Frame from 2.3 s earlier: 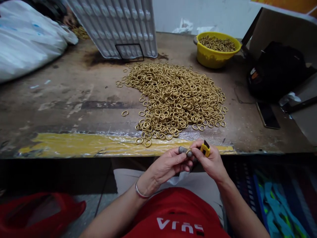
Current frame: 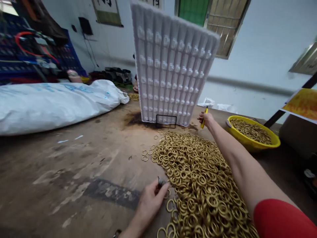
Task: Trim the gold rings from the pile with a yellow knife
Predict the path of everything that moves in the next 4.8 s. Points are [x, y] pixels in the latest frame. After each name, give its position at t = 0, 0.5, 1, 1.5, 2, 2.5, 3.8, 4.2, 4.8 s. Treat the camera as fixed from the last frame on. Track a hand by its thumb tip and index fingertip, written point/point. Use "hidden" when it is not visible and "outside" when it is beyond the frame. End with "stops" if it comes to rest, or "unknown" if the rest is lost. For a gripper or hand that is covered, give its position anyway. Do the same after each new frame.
yellow utility knife: [204, 119] [186, 119] [203, 138] outside outside outside outside hidden hidden
white ribbed plastic tray: [169, 71] [163, 72] [160, 73] [155, 77] stops
black wire stand: [166, 121] [158, 121] [156, 121] stops
left hand: [170, 184]/[164, 194] [169, 186]/[164, 196] [170, 185]/[164, 194] [172, 187]/[165, 195] [182, 227]/[170, 230] unknown
right hand: [199, 111]/[199, 112] [179, 112]/[180, 113] unknown

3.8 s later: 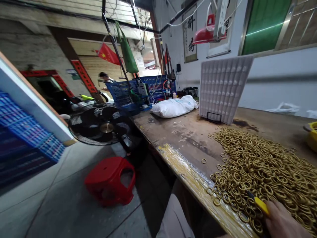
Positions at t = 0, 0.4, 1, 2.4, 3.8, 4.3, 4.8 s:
yellow utility knife: [261, 205] outside outside outside outside outside [218, 211]
gold ring: hidden outside outside outside [246, 229] [248, 234] hidden
right hand: [269, 211]/[262, 212] [257, 236]/outside outside outside [250, 226]/[248, 234] outside [225, 214]/[218, 206]

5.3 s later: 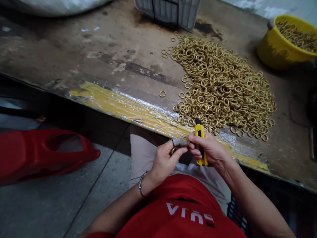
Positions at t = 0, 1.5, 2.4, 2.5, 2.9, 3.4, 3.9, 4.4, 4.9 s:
yellow utility knife: [200, 140] [169, 125] [200, 148] [197, 151] [200, 141] [172, 119] [185, 119] [199, 122] [207, 141]
handful of gold rings: [174, 151] [157, 155] [174, 154] [175, 154] [175, 158] [161, 157] [166, 141] [171, 141] [177, 141]
gold ring: hidden hidden [188, 147] [189, 147] [191, 153] hidden hidden hidden hidden
gold ring: hidden hidden hidden hidden hidden hidden hidden [191, 128] [187, 135]
left hand: [186, 149]/[187, 144] [164, 147]/[164, 145] [188, 152]/[187, 156] [189, 152]/[187, 155] [191, 163]/[187, 169] [168, 146]/[167, 150] [174, 130]/[172, 136] [176, 110]/[172, 116] [191, 128]/[188, 137]
right hand: [188, 137]/[192, 142] [173, 126]/[173, 126] [195, 147]/[188, 145] [202, 150]/[192, 146] [211, 139]/[206, 139] [179, 117]/[177, 120] [190, 122]/[188, 120] [197, 123]/[194, 125] [193, 139]/[187, 135]

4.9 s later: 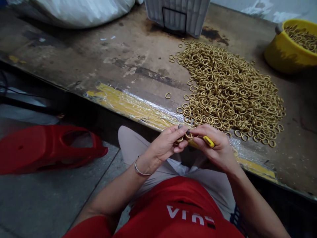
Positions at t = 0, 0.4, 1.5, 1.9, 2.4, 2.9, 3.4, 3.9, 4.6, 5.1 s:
yellow utility knife: [209, 141] [220, 140] [212, 157] [217, 162] [229, 137] [243, 157] [225, 157] [214, 134] [229, 152] [240, 157]
handful of gold rings: [179, 140] [185, 150] [190, 154] [198, 158] [206, 156] [211, 164] [210, 157] [200, 161] [201, 144] [208, 153]
gold ring: [189, 135] [201, 144] [205, 149] [212, 156] [216, 155] hidden hidden hidden hidden hidden
gold ring: hidden hidden hidden hidden hidden [224, 155] [225, 159] [209, 153] hidden hidden
left hand: [193, 128]/[190, 137] [202, 147]/[199, 148] [205, 153]/[202, 157] [214, 161]/[209, 165] [221, 159]/[214, 158] [226, 159]/[225, 163] [229, 170]/[221, 170] [212, 153]/[208, 156] [220, 146]/[213, 143] [222, 145]/[214, 147]
right hand: [195, 139]/[189, 135] [205, 140]/[199, 140] [216, 156]/[208, 153] [222, 157]/[215, 155] [231, 141]/[227, 139] [228, 153]/[224, 156] [236, 157]/[229, 156] [215, 136]/[214, 137] [220, 147]/[217, 148] [226, 151]/[225, 150]

